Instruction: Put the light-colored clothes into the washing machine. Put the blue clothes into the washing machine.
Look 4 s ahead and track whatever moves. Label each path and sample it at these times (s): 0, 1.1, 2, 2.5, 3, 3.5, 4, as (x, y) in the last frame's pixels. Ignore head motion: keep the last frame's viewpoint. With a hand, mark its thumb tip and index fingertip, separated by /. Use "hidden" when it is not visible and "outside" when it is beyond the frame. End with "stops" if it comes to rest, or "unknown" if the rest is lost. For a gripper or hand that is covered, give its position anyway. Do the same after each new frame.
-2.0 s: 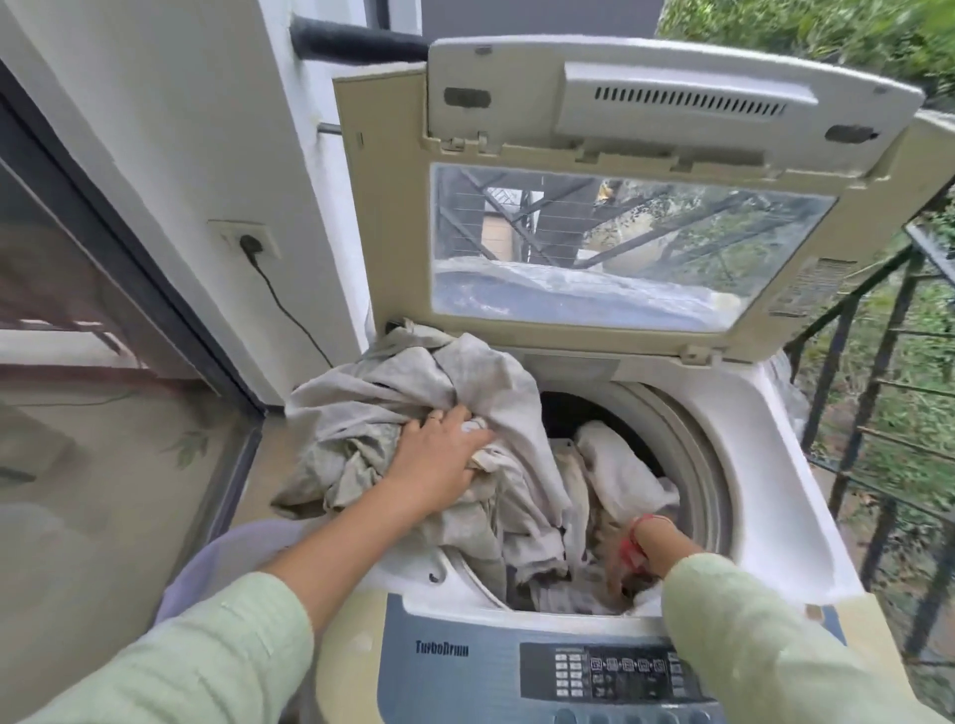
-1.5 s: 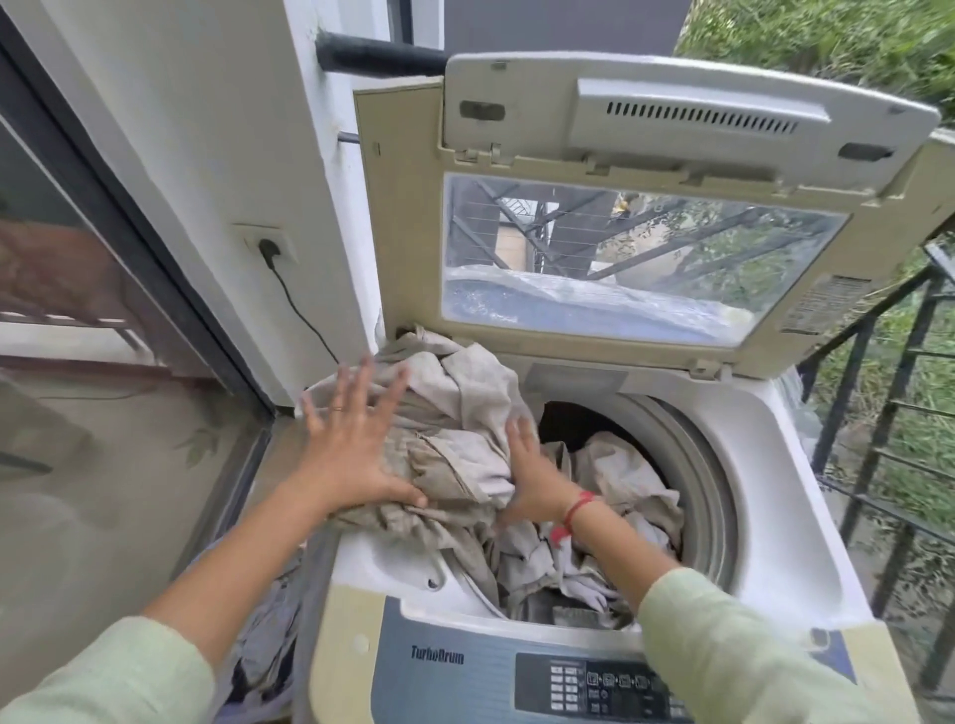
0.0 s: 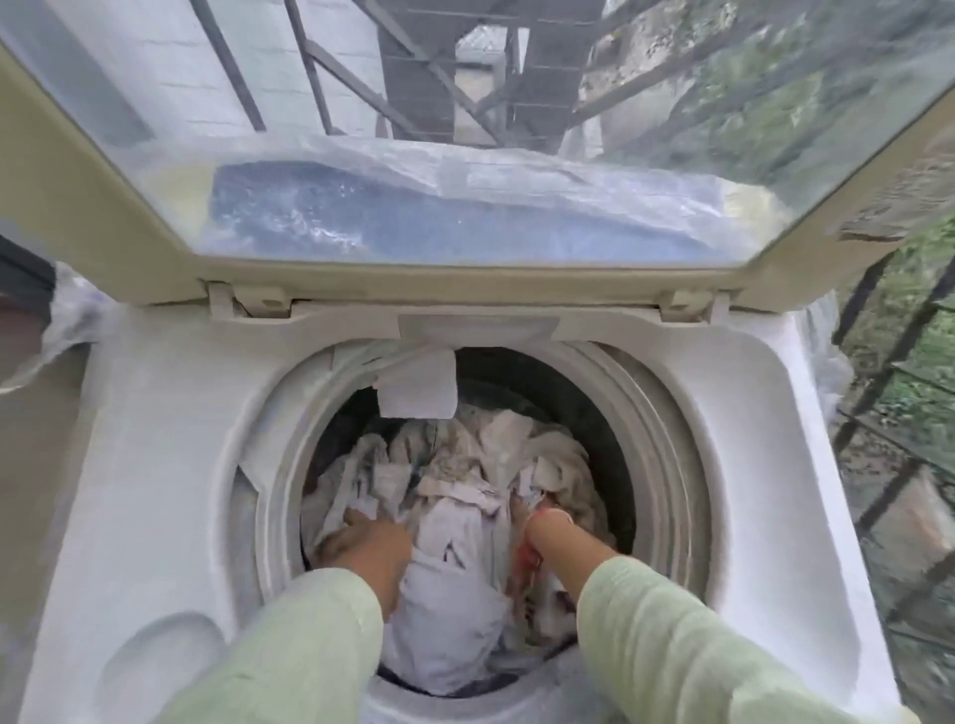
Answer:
light beige cloth bundle: (455, 537) (466, 522) (514, 506) (514, 506) hidden hidden hidden
blue denim shirt: hidden hidden hidden (228, 554) (228, 554) (217, 551) (134, 556)
left hand: (389, 581)/(382, 491) (444, 586)/(413, 491) outside outside (63, 655)/(71, 619) (95, 622)/(101, 600) (77, 586)/(68, 548)
right hand: (512, 538)/(526, 529) (521, 535)/(521, 486) outside outside (186, 579)/(199, 515) (229, 566)/(221, 545) (138, 593)/(117, 571)

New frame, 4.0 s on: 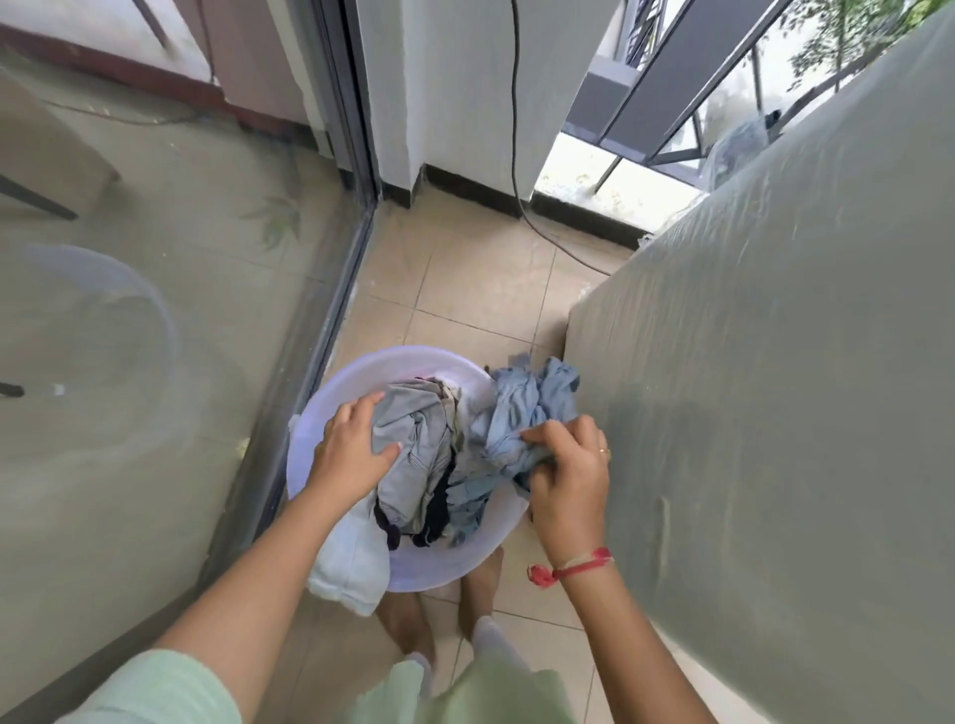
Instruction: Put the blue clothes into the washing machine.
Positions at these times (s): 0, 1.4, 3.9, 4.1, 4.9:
blue denim shirt: (515, 425) (441, 467) hidden (395, 460) hidden
left hand: (397, 441)/(379, 394) (408, 446)/(418, 434) unknown
right hand: (553, 472)/(528, 440) (477, 545)/(455, 500) unknown

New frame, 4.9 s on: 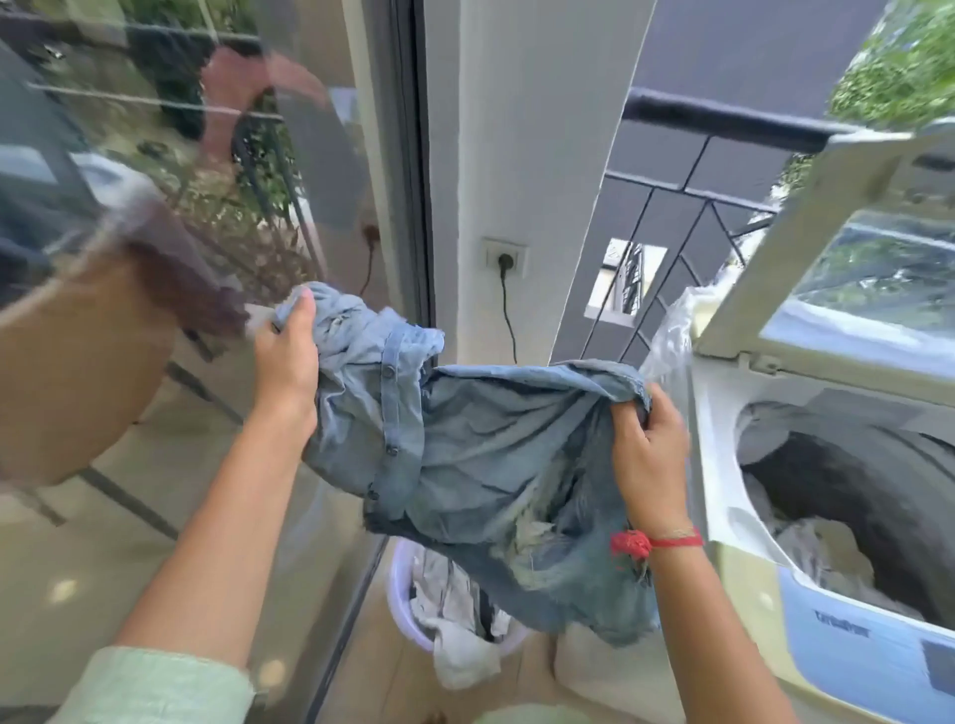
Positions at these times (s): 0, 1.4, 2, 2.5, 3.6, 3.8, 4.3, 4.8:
blue denim shirt: (485, 470) (748, 532) (768, 528) outside outside outside (882, 502) outside
left hand: (312, 282)/(327, 293) (713, 446)/(658, 460) (715, 451)/(684, 429) outside (896, 412)/(871, 397) (834, 426)/(824, 378) (726, 407)/(713, 403) (929, 374)/(869, 379)
right hand: (630, 384)/(615, 391) (834, 497)/(825, 507) (829, 418)/(842, 417) outside outside outside outside outside

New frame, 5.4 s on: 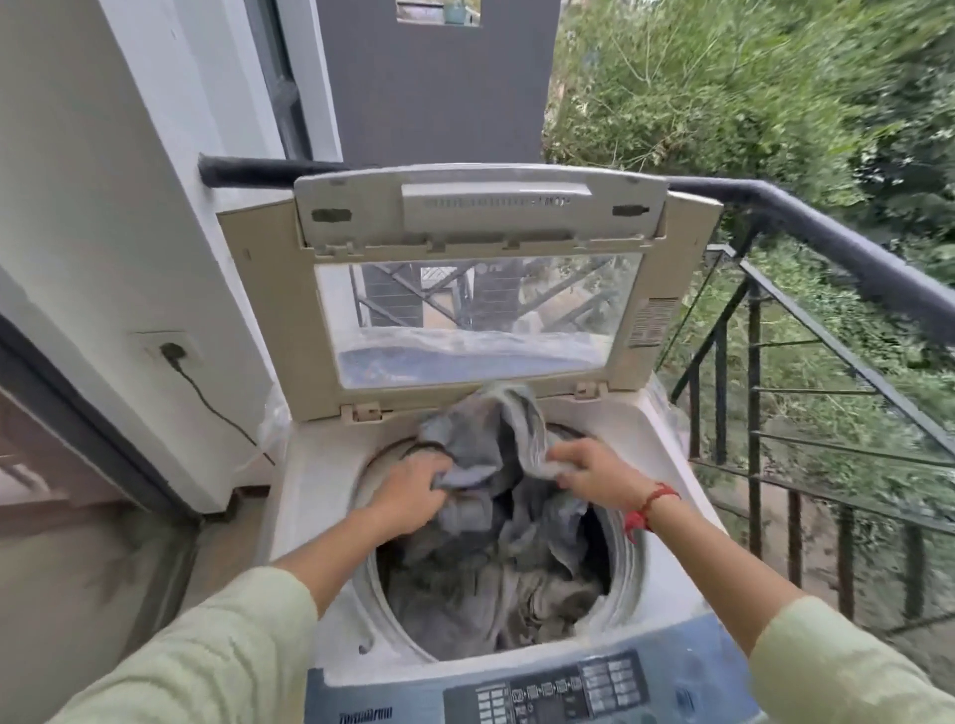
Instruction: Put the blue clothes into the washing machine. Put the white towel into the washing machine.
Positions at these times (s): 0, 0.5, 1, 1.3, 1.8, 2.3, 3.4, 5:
blue denim shirt: (500, 485) (484, 569) (490, 585) (489, 590) (480, 566) stops
white towel: hidden hidden hidden hidden hidden (28, 710) (232, 668) (116, 698)
left hand: (450, 510)/(451, 493) (440, 567)/(449, 496) (450, 625)/(433, 545) (453, 610)/(438, 585) (206, 552)/(217, 535) outside outside (60, 710)/outside
right hand: (566, 509)/(549, 496) (545, 561)/(513, 499) (539, 592)/(524, 529) (546, 579)/(532, 546) (344, 560)/(340, 535) outside (264, 679)/(255, 681) outside

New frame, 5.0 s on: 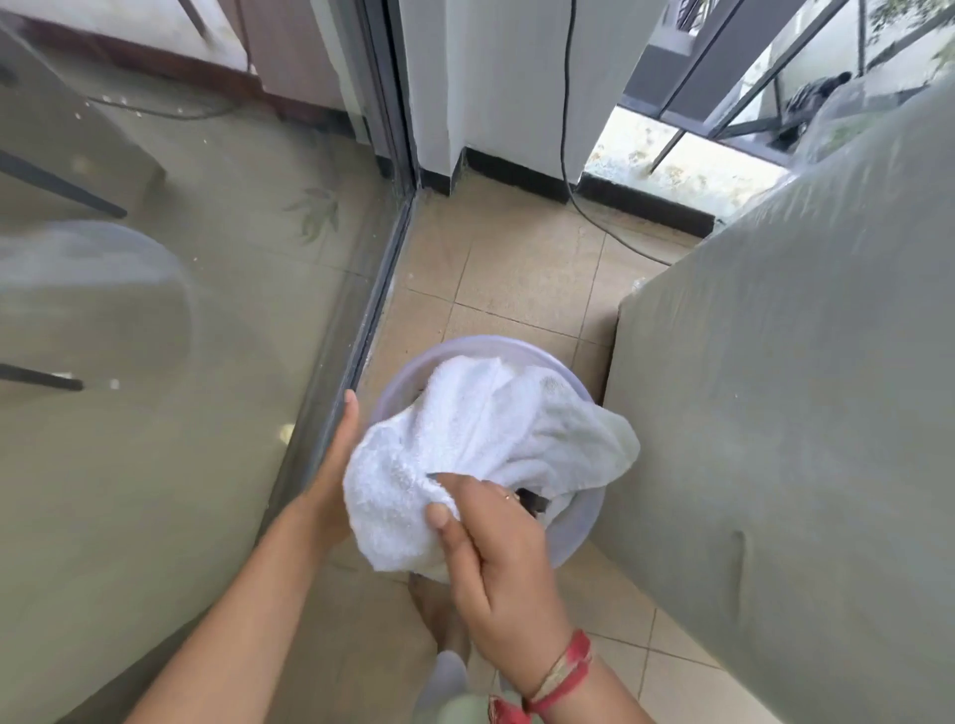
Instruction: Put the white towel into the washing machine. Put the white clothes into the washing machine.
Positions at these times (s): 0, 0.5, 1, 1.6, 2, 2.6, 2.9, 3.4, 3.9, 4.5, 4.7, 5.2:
white towel: (477, 440) (453, 463) (385, 466) hidden hidden hidden hidden hidden outside outside stops
left hand: (379, 409)/(428, 451) (336, 495)/(364, 480) (199, 487)/(218, 436) unknown
right hand: (406, 523)/(393, 508) (553, 486)/(564, 419) (585, 443)/(583, 436) unknown

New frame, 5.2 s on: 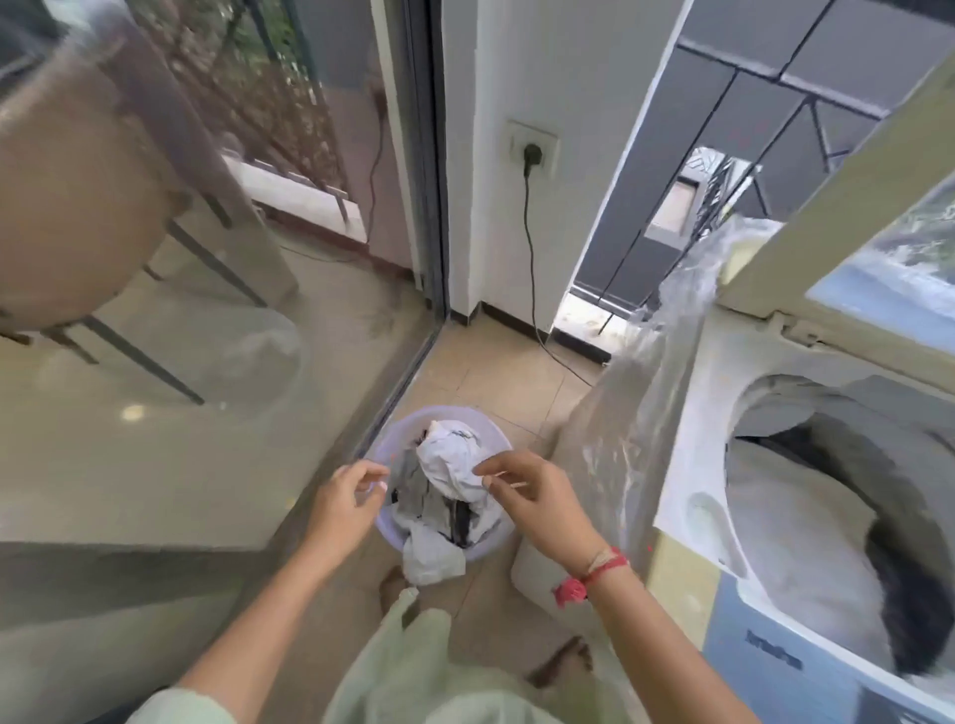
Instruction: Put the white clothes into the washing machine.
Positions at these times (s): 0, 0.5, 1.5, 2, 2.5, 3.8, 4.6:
white garment: (452, 455) (444, 447) (488, 399) (550, 363) (497, 341) outside outside
left hand: (376, 492)/(386, 483) (380, 495)/(387, 479) (422, 458)/(424, 449) (460, 477)/(464, 456) (323, 349)/(344, 358) outside (915, 383)/(922, 369)
right hand: (483, 480)/(470, 477) (442, 480)/(455, 467) (503, 410)/(505, 421) unknown

